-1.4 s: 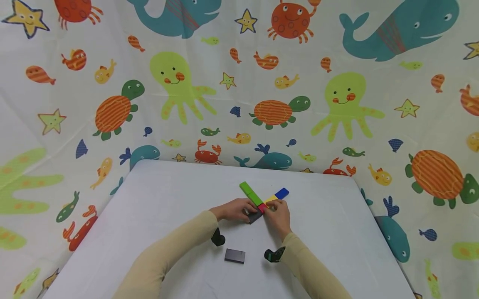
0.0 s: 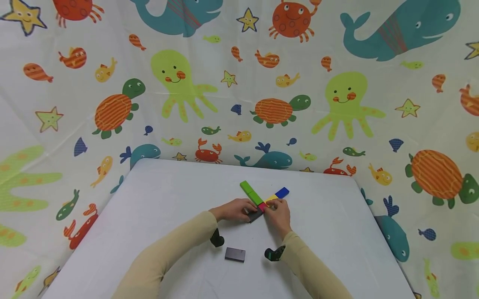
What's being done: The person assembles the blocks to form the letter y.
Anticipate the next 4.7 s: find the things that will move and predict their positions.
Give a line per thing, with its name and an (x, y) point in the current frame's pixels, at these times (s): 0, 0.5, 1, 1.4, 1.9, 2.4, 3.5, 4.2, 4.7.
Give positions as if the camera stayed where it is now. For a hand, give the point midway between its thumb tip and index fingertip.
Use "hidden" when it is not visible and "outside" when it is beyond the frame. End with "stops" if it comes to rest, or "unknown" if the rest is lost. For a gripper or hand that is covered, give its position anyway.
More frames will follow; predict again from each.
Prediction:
dark gray rectangular block: (235, 254) (235, 254) (237, 257) (237, 250) (234, 247) (238, 224) stops
left hand: (250, 217) (245, 216) (239, 263) (237, 256) (231, 249) (234, 226) stops

